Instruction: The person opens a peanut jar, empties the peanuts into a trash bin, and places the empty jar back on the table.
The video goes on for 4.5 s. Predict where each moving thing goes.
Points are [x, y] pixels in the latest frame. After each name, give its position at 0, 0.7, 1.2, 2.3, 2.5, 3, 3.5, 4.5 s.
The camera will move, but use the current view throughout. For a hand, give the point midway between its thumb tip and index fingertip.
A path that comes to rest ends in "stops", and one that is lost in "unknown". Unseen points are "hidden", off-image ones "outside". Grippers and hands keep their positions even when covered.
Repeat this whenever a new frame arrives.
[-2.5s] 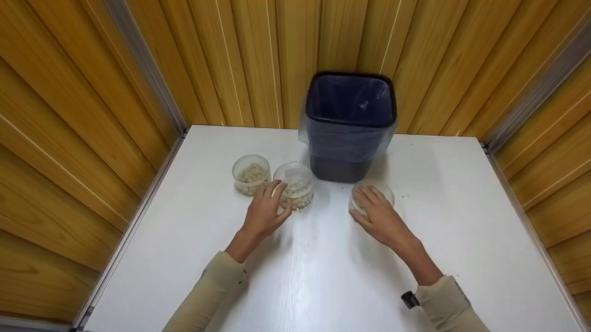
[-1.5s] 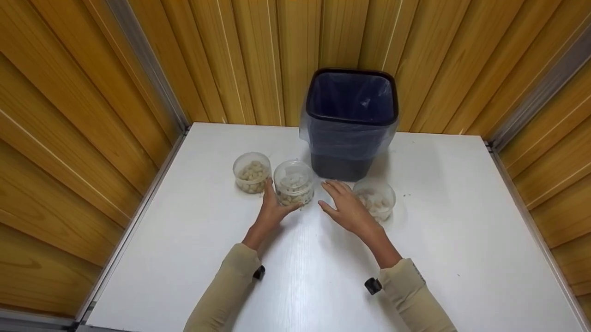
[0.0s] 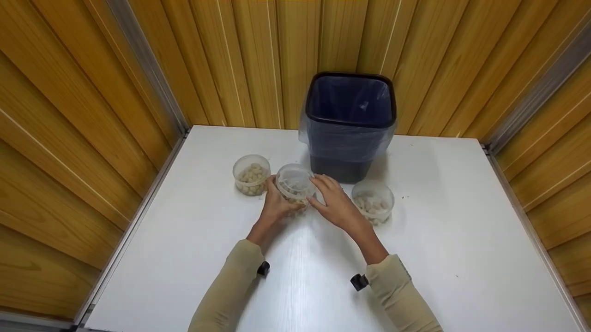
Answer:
clear round jar lid: [296, 180] [300, 181] [307, 183] [314, 185] [315, 186] [315, 196] stops
left hand: [296, 193] [300, 192] [306, 193] [315, 191] [316, 191] [318, 199] stops
right hand: [314, 191] [318, 185] [312, 184] [314, 185] [313, 188] [313, 208] [318, 191] [318, 201]

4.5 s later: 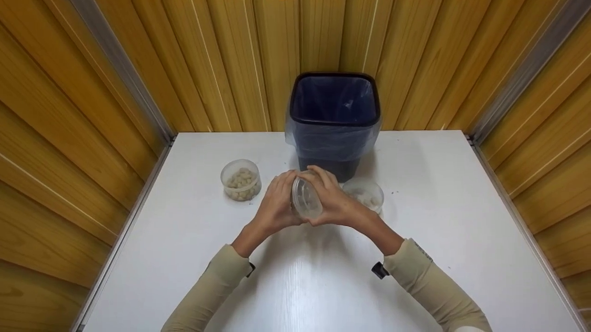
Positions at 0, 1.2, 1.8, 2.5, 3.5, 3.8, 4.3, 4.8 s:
clear plastic peanut jar: [293, 196] [280, 193] [278, 193] [279, 191] [281, 193] stops
clear round jar lid: [307, 196] [317, 189] [312, 198] [307, 210] [307, 210] [313, 210] stops
left hand: [309, 200] [282, 199] [278, 200] [279, 198] [280, 200] stops
right hand: [307, 202] [317, 190] [313, 200] [314, 211] [314, 210] [315, 205] [329, 177] [379, 131]

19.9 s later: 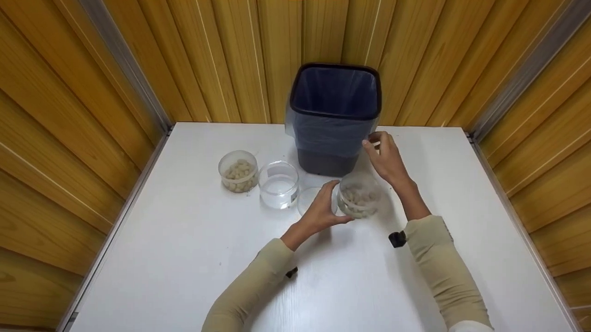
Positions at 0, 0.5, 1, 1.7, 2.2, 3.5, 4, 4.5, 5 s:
clear plastic peanut jar: [358, 196] [359, 196] [360, 194] [364, 193] [355, 188] [305, 178] [303, 175] stops
clear round jar lid: [360, 188] [360, 186] [362, 186] [369, 186] [359, 184] [318, 175] [317, 171] stops
left hand: [351, 202] [356, 200] [359, 198] [365, 198] [356, 193] [317, 187] [312, 181] [309, 180] [305, 179]
right hand: [371, 142] [360, 176] [363, 179] [369, 175] [364, 171] [316, 175] [312, 176] [310, 177] [315, 167]

